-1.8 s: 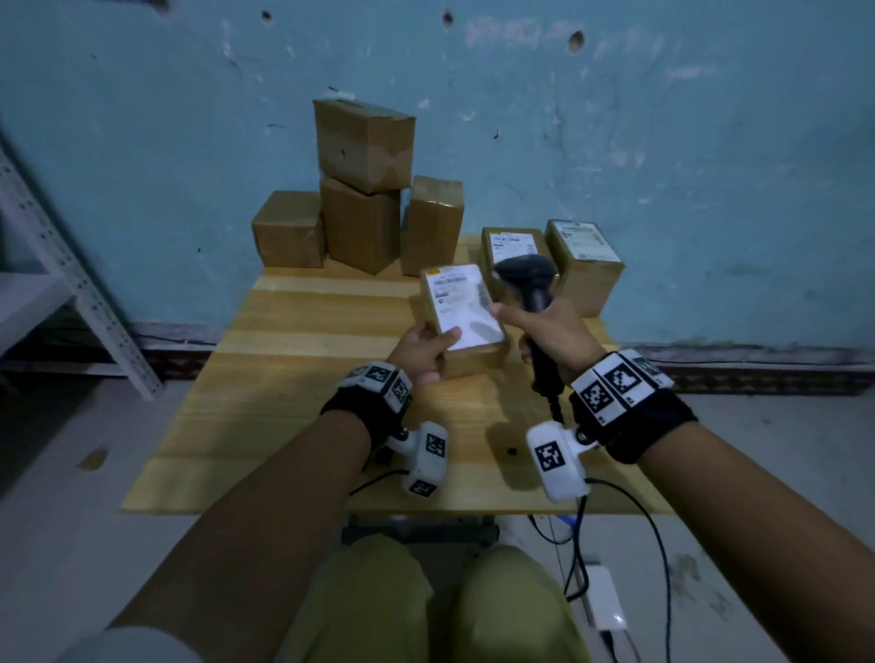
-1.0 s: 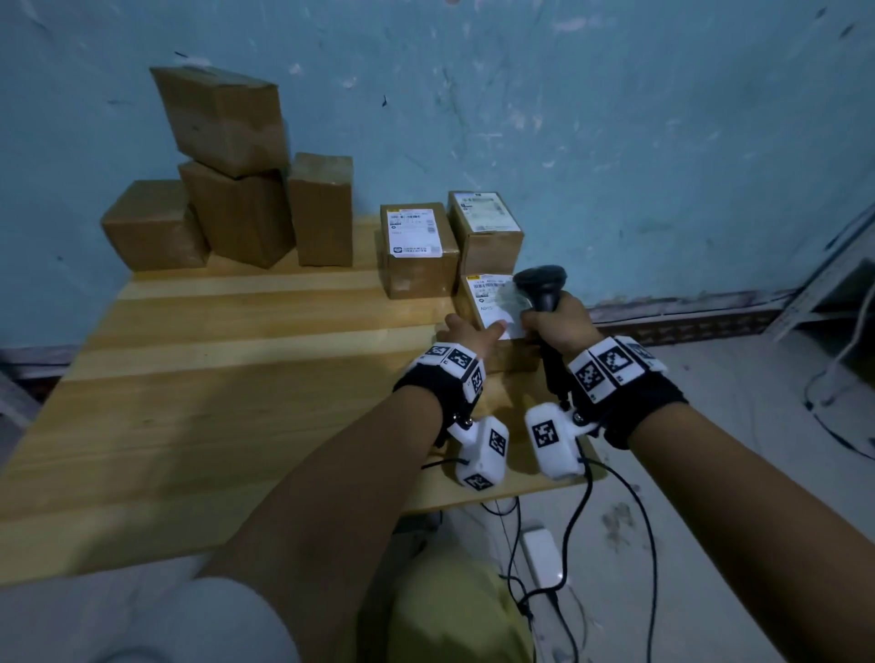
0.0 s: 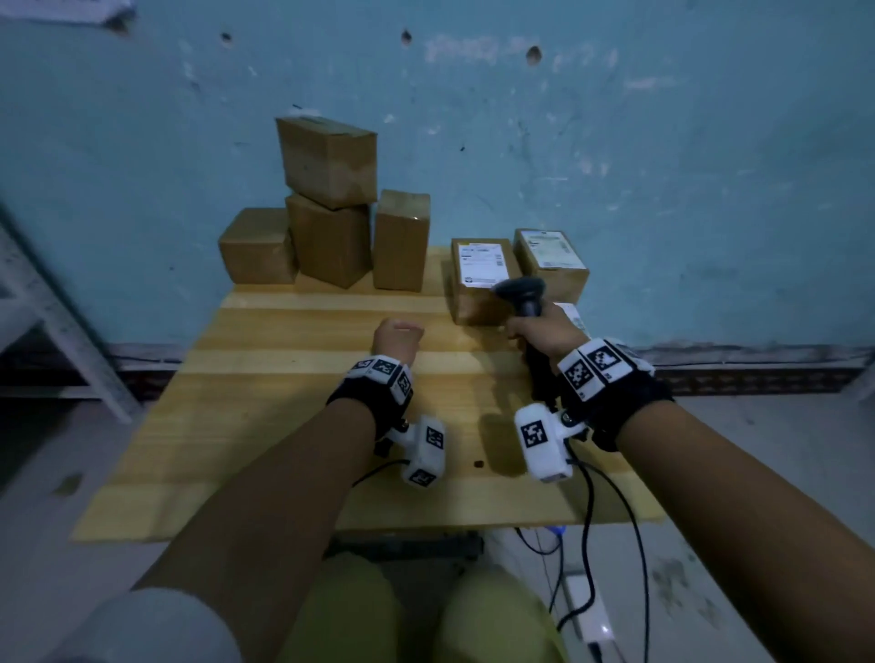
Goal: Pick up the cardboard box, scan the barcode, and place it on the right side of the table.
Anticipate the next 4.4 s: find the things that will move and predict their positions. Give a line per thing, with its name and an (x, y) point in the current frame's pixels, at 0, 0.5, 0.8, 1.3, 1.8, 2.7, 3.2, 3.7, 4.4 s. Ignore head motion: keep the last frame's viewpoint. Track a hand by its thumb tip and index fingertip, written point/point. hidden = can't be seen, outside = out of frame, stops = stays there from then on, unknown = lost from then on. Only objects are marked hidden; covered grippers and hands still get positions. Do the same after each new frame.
black handheld barcode scanner: (529, 321) (441, 329) (439, 325) (436, 314) (436, 317) (437, 317) (436, 317) (443, 277) (444, 276)
larger labelled cardboard box: (328, 160) (328, 160) (328, 160) (331, 158) (329, 161) (323, 150) (306, 140) (322, 188) (379, 225)
left hand: (416, 333)/(420, 332) (351, 258)/(321, 253) (352, 208)/(309, 138) (343, 207)/(339, 117) (350, 194)/(345, 141) (365, 159)/(356, 136) (329, 142)/(314, 119) (360, 225)/(349, 197) (362, 245)/(345, 210)
right hand: (504, 331)/(510, 327) (418, 337)/(427, 329) (419, 332)/(428, 322) (413, 320)/(417, 314) (412, 322)/(415, 316) (412, 321)/(417, 314) (416, 323)/(421, 319) (405, 272)/(420, 272) (401, 243)/(405, 264)

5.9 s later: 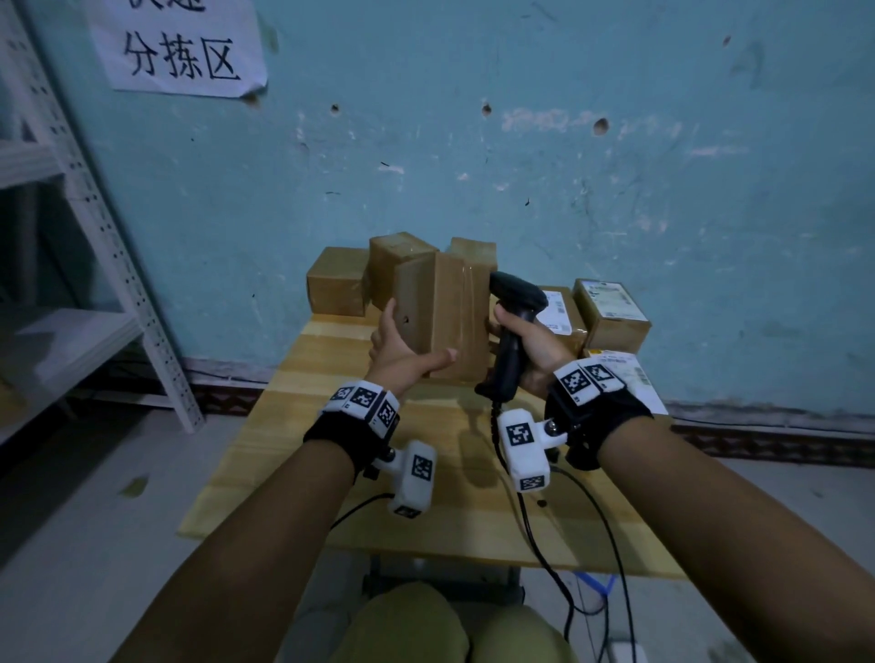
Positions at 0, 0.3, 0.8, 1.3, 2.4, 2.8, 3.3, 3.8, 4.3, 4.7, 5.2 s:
black handheld barcode scanner: (513, 329) (513, 332) (511, 333) (510, 341) (510, 350) (506, 353) (504, 355) (510, 354) stops
larger labelled cardboard box: (443, 316) (442, 324) (443, 317) (448, 325) (425, 320) (421, 325) (429, 333) (432, 344) (435, 343) (435, 345) (428, 335)
left hand: (461, 353)/(390, 302) (463, 362)/(380, 295) (455, 382)/(382, 305) (461, 380)/(386, 302) (396, 315)/(408, 321) (391, 334)/(412, 332) (389, 326)/(415, 339) (415, 322)/(390, 315) (424, 334)/(394, 312) (411, 321)/(414, 330) (437, 374)/(372, 301)
right hand: (486, 313)/(483, 311) (488, 316)/(485, 309) (486, 323)/(481, 313) (488, 320)/(482, 315) (487, 352)/(484, 344) (485, 358)/(482, 333) (482, 362)/(483, 353) (490, 359)/(484, 341) (491, 357)/(481, 337) (488, 357)/(482, 342) (487, 357)/(475, 346)

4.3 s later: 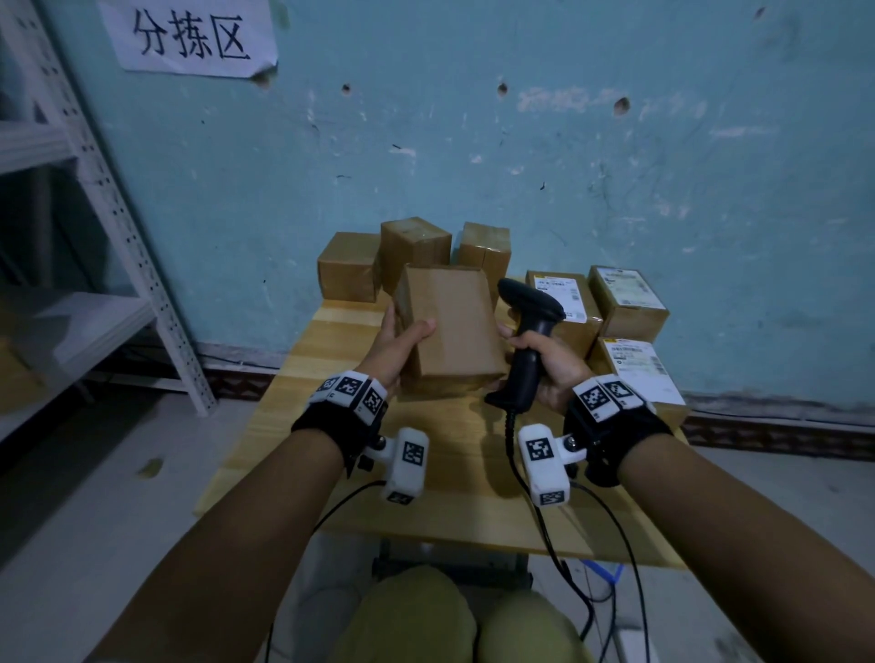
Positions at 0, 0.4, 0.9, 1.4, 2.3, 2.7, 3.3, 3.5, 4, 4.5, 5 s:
black handheld barcode scanner: (528, 339) (525, 340) (529, 344) (531, 344) (527, 348) (519, 348) (523, 345) (522, 346) (529, 349) (539, 349) (546, 345)
larger labelled cardboard box: (448, 329) (448, 331) (441, 321) (452, 327) (449, 327) (445, 343) (440, 335) (435, 319) (455, 328) (458, 342) (461, 347)
left hand: (437, 320)/(406, 298) (424, 307)/(427, 316) (450, 360)/(385, 286) (445, 354)/(399, 294) (415, 322)/(397, 293) (444, 317)/(403, 314) (425, 321)/(395, 291) (417, 309)/(387, 288) (414, 302)/(394, 314) (427, 342)/(394, 292) (428, 366)/(412, 311)
right hand: (505, 343)/(495, 324) (503, 344)/(497, 328) (501, 344)/(489, 332) (508, 347)/(500, 337) (501, 346)/(496, 334) (493, 352)/(476, 341) (498, 347)/(482, 338) (496, 347)/(489, 339) (501, 345)/(497, 340) (512, 346)/(507, 341) (520, 340)/(510, 338)

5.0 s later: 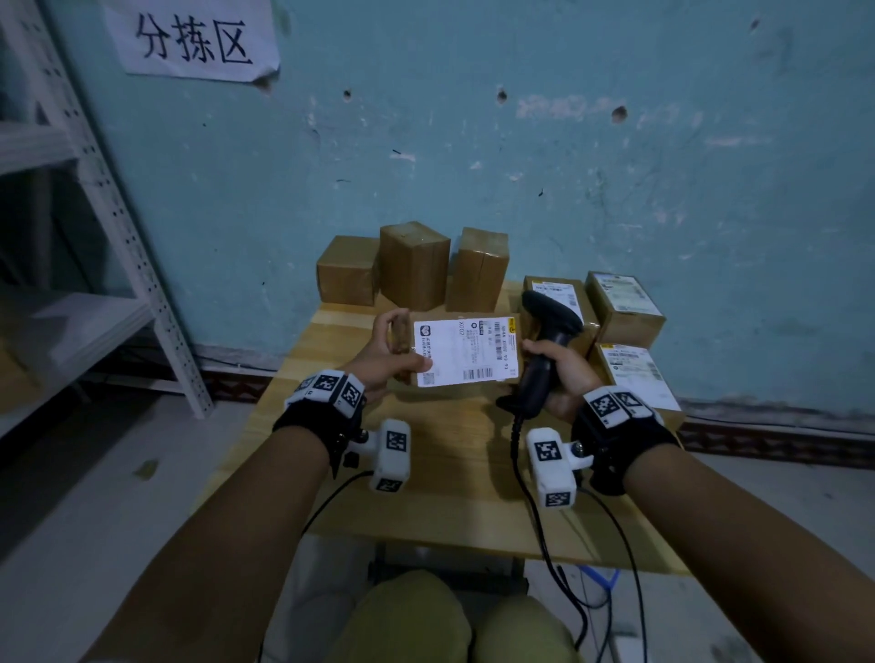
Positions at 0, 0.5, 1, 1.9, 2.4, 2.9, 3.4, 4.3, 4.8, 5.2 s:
black handheld barcode scanner: (543, 350) (535, 358) (525, 352) (517, 352) (527, 343) (517, 358) (506, 361) (497, 357) (507, 364) (511, 363)
larger labelled cardboard box: (458, 351) (454, 313) (458, 323) (446, 342) (438, 339) stops
left hand: (425, 370)/(410, 315) (440, 354)/(398, 329) (438, 351)/(408, 336) (451, 397)/(403, 354) (454, 394)/(416, 365) (451, 389)/(403, 369) (460, 388)/(398, 364) (458, 388)/(406, 363) stops
right hand: (517, 345)/(507, 343) (509, 350)/(501, 350) (499, 340)/(487, 340) (490, 345)/(481, 343) (500, 339)/(497, 341) (538, 308)/(492, 366) (524, 311)/(486, 373) (515, 306)/(475, 372) (527, 315)/(476, 352) (528, 316)/(477, 360)

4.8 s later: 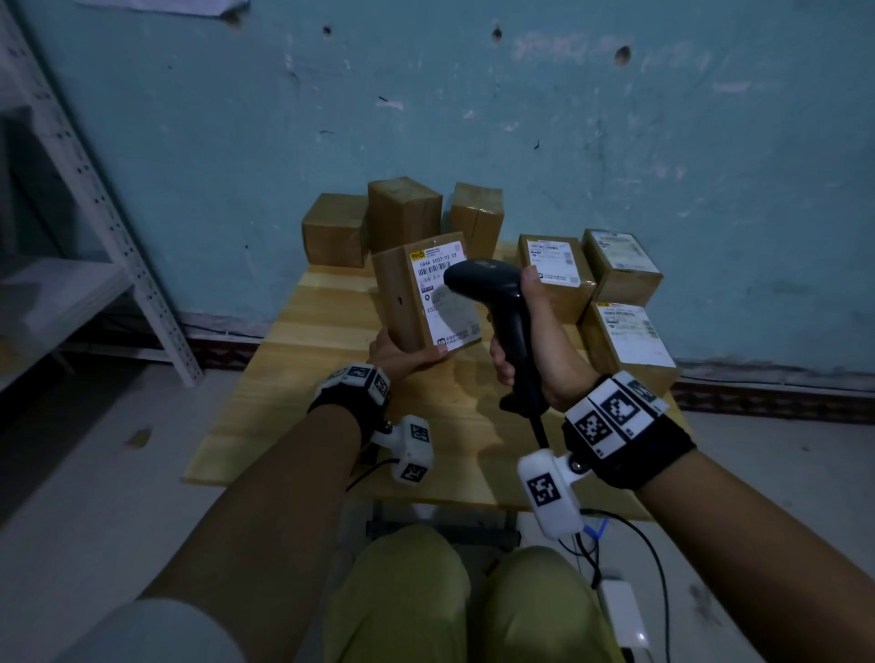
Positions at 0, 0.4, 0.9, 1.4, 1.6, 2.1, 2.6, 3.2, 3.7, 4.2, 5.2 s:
black handheld barcode scanner: (506, 320) (509, 319) (504, 325) (503, 327) (501, 326) (531, 324) (537, 323) (596, 325) (646, 351) (647, 349) (523, 242)
larger labelled cardboard box: (427, 295) (428, 294) (428, 293) (428, 294) (428, 295) (427, 293) (427, 294) (512, 305) (589, 327) (588, 332) hidden
left hand: (453, 346)/(393, 328) (451, 345)/(399, 326) (452, 346)/(393, 327) (451, 344)/(398, 327) (454, 344)/(398, 327) (452, 345)/(399, 329) (456, 347)/(397, 327) (501, 312)/(480, 331) (580, 311)/(550, 343) (566, 322)/(558, 344) (432, 241)/(429, 234)
right hand: (527, 268)/(473, 308) (528, 268)/(473, 316) (522, 273)/(469, 314) (518, 277)/(468, 323) (517, 277)/(470, 312) (557, 267)/(502, 334) (564, 263)/(513, 337) (620, 268)/(557, 296) (665, 295)/(612, 337) (667, 294)/(614, 334) (502, 244)/(507, 245)

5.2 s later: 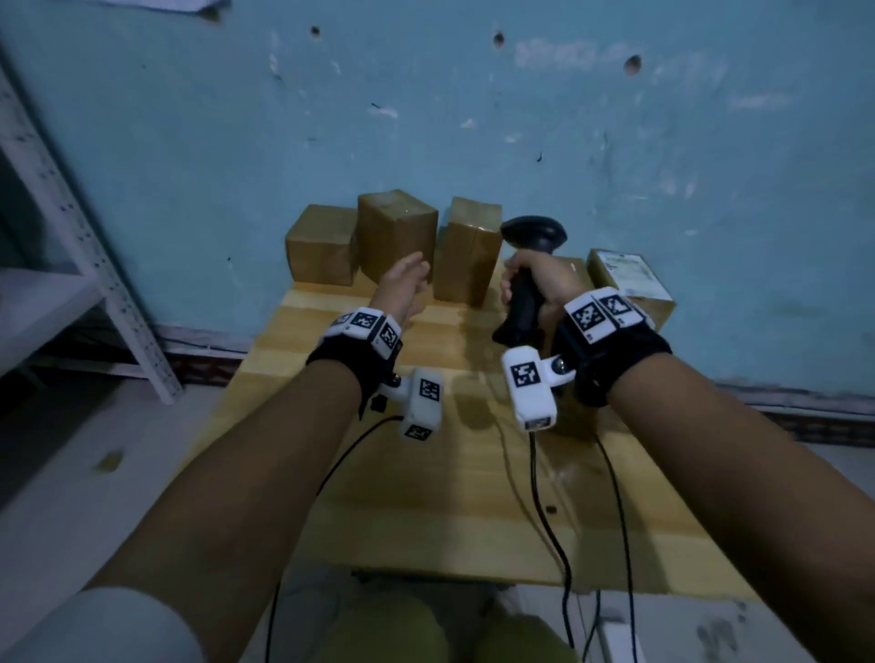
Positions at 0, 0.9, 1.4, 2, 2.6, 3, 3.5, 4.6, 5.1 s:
black handheld barcode scanner: (528, 271) (522, 244) (540, 281) (535, 351) (539, 349) (529, 354) (518, 365) (527, 349) (537, 352)
tall taped cardboard box: (468, 250) (472, 253) (472, 311) (455, 354) (456, 352) (455, 347) (449, 347) (464, 319) (454, 311)
left hand: (426, 266)/(422, 256) (470, 210)/(454, 216) (434, 243)/(426, 248) (391, 287)/(403, 302) (431, 291)/(389, 282) (443, 319)/(401, 291) (444, 313)/(435, 298) (439, 258)/(424, 255) (431, 294)/(378, 287)
right hand: (503, 271)/(509, 273) (502, 246)/(505, 245) (523, 277)/(527, 277) (511, 343)/(512, 345) (513, 340)/(516, 341) (502, 333)/(496, 339) (481, 339)/(481, 350) (509, 313)/(495, 322) (516, 319)/(510, 336)

